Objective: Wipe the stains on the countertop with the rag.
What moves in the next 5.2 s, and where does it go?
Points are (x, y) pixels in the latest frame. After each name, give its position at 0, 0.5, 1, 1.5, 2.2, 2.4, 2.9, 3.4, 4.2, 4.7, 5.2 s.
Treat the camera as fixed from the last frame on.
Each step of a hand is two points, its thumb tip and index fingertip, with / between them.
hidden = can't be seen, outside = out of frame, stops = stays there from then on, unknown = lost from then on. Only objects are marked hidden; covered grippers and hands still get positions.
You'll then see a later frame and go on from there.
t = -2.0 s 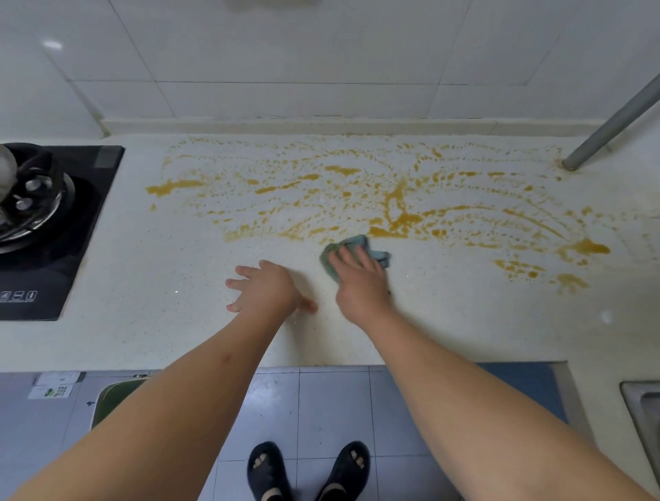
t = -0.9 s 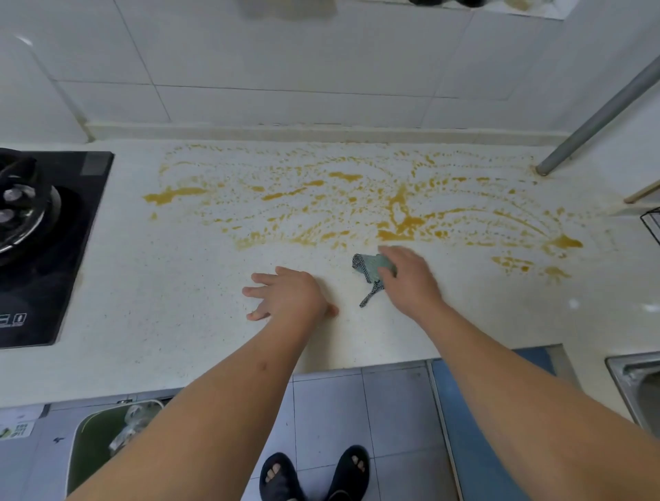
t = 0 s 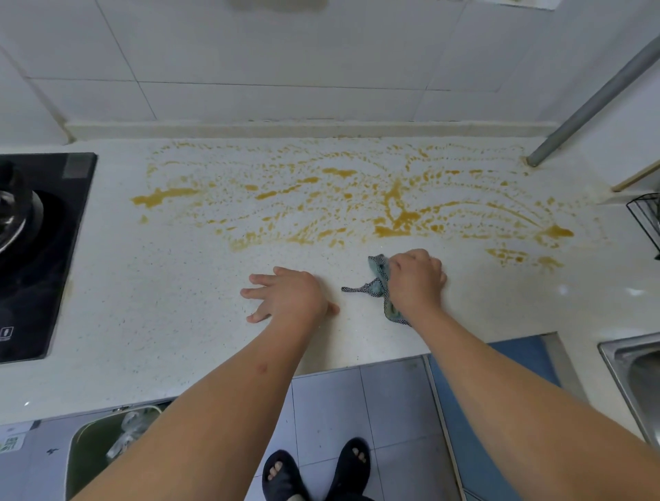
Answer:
blue-green cleaning rag: (385, 284) (405, 256) (406, 270) (399, 269) (426, 273) (388, 274) (455, 274) (525, 280) (541, 255) (489, 246) (510, 236)
left hand: (337, 311)/(271, 269) (335, 311)/(271, 268) (336, 310)/(272, 269) (337, 310)/(271, 269) (335, 307)/(274, 271) (330, 305)/(273, 272) (338, 309)/(271, 268) (448, 305)/(415, 262) (473, 304)/(402, 256) stops
right hand: (397, 265)/(390, 267) (420, 237)/(416, 252) (409, 282)/(409, 260) (379, 288)/(396, 257) (434, 275)/(442, 252) (392, 302)/(391, 272) (443, 289)/(455, 264) (513, 301)/(506, 280) (516, 265)/(528, 244) (474, 268)/(473, 241) (508, 241)/(498, 236)

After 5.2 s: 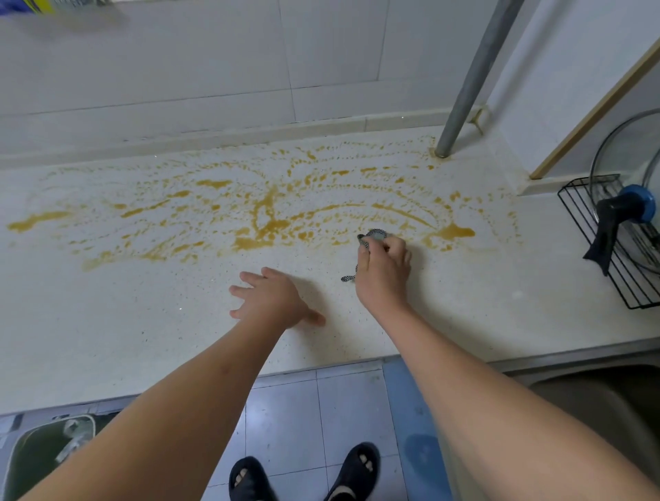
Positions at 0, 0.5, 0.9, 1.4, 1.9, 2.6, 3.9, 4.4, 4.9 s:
blue-green cleaning rag: (373, 242) (353, 262) (401, 270) (364, 267) (292, 268) (278, 271) (424, 300) (531, 274) (499, 215)
left hand: (327, 322)/(257, 269) (326, 323)/(258, 270) (327, 322)/(258, 269) (326, 321)/(257, 270) (265, 325)/(251, 293) (240, 323)/(224, 295) (286, 310)/(286, 283) (408, 288)/(370, 271) (408, 299)/(373, 266)
right hand: (366, 248)/(366, 242) (356, 299)/(345, 261) (394, 279)/(404, 271) (355, 286)/(361, 252) (282, 291)/(283, 256) (250, 289)/(274, 262) (414, 316)/(420, 286) (515, 280)/(529, 261) (485, 226)/(488, 207)

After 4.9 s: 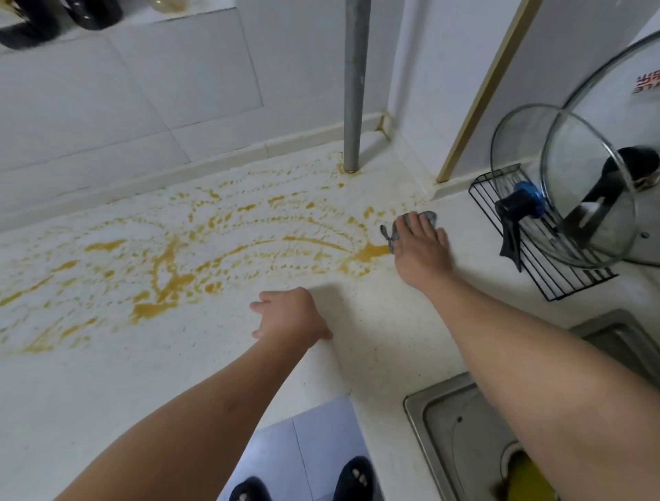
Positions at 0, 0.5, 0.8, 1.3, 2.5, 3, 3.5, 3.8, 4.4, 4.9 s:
blue-green cleaning rag: (411, 226) (418, 249) (402, 236) (381, 255) (399, 243) (404, 253) (385, 282) (355, 280) (393, 256) (424, 260)
right hand: (399, 240)/(401, 219) (428, 244)/(417, 235) (398, 242)/(401, 240) (379, 278)/(372, 255) (406, 224)/(411, 248) (428, 200)/(443, 229) (388, 277)/(402, 258) (366, 287)/(363, 279) (375, 272)/(389, 245) (413, 278)/(420, 251)

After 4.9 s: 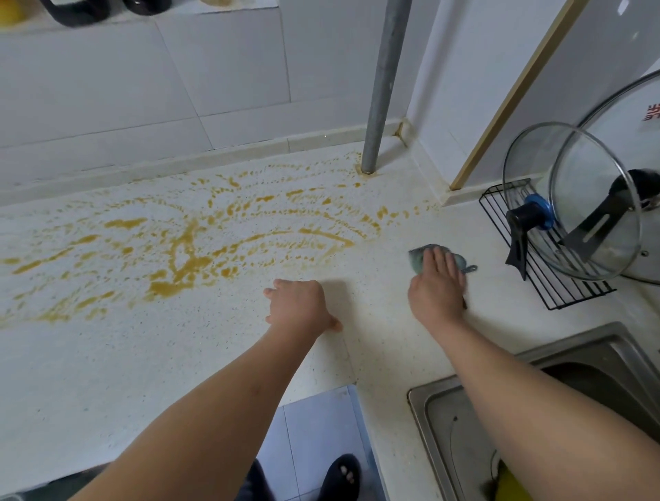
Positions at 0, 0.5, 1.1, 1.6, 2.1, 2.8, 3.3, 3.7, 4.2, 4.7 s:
blue-green cleaning rag: (435, 261) (391, 263) (365, 262) (346, 231) (374, 222) (337, 241) (361, 251) (303, 256) (335, 261) (456, 255)
left hand: (342, 325)/(302, 307) (326, 322)/(281, 300) (296, 319)/(231, 301) (296, 319)/(236, 298) (298, 319)/(252, 305) (294, 320)/(244, 297) (294, 319)/(250, 300) (298, 318)/(250, 301) (305, 316)/(259, 316) (351, 264)/(335, 244)
right hand: (424, 277)/(431, 252) (366, 279)/(383, 252) (357, 284)/(356, 263) (322, 245)/(337, 219) (351, 231)/(365, 212) (318, 255)/(325, 232) (346, 269)/(348, 248) (289, 280)/(289, 255) (316, 283)/(320, 255) (435, 263)/(447, 239)

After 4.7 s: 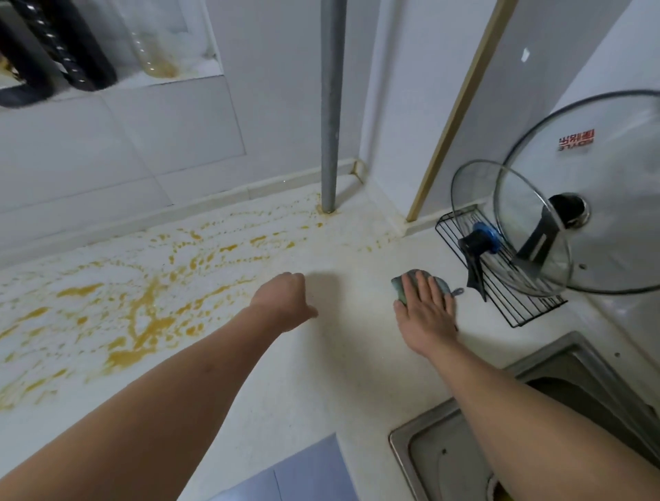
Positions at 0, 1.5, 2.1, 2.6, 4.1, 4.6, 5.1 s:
blue-green cleaning rag: (419, 286) (324, 225) (302, 230) (317, 258) (301, 214) (286, 232) (258, 301)
left hand: (317, 310)/(299, 291) (323, 333)/(301, 310) (284, 343)/(274, 306) (280, 333)/(275, 302) (232, 212)/(251, 201) (245, 233)/(255, 235) (236, 331)/(244, 323)
right hand: (400, 297)/(409, 272) (313, 235)/(310, 216) (289, 242)/(286, 223) (307, 273)/(303, 250) (287, 219)/(298, 198) (260, 250)/(253, 237) (238, 332)/(226, 303)

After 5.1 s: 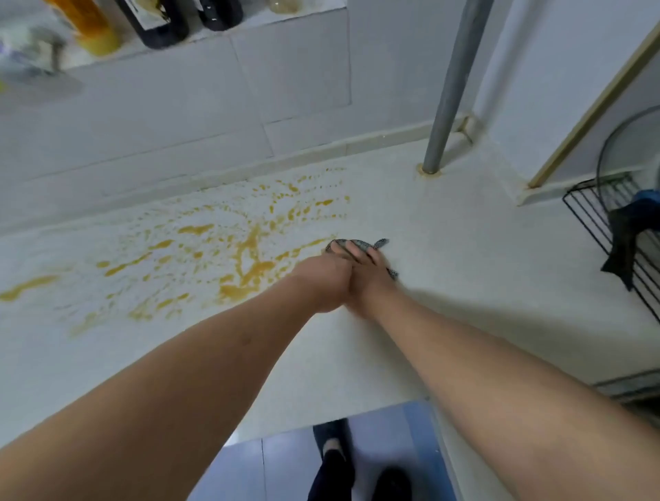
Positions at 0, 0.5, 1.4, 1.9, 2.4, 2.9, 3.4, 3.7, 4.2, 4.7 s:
blue-green cleaning rag: (357, 252) (365, 284) (323, 299) (210, 342) (246, 328) (322, 310) (358, 229) (320, 238) (340, 244) (247, 289)
left hand: (337, 277)/(343, 271) (262, 370)/(237, 357) (200, 381)/(160, 359) (191, 410)/(132, 354) (190, 411)/(135, 354) (236, 355)/(179, 330) (248, 350)/(173, 323) (250, 346)/(172, 320) (177, 337)/(131, 333) (180, 340)/(131, 337)
right hand: (336, 279)/(325, 250) (361, 299)/(344, 276) (304, 312)/(310, 280) (193, 370)/(194, 332) (222, 346)/(236, 308) (306, 328)/(308, 294) (339, 241)/(345, 217) (298, 252)/(305, 225) (321, 257)/(327, 230) (235, 308)/(236, 276)

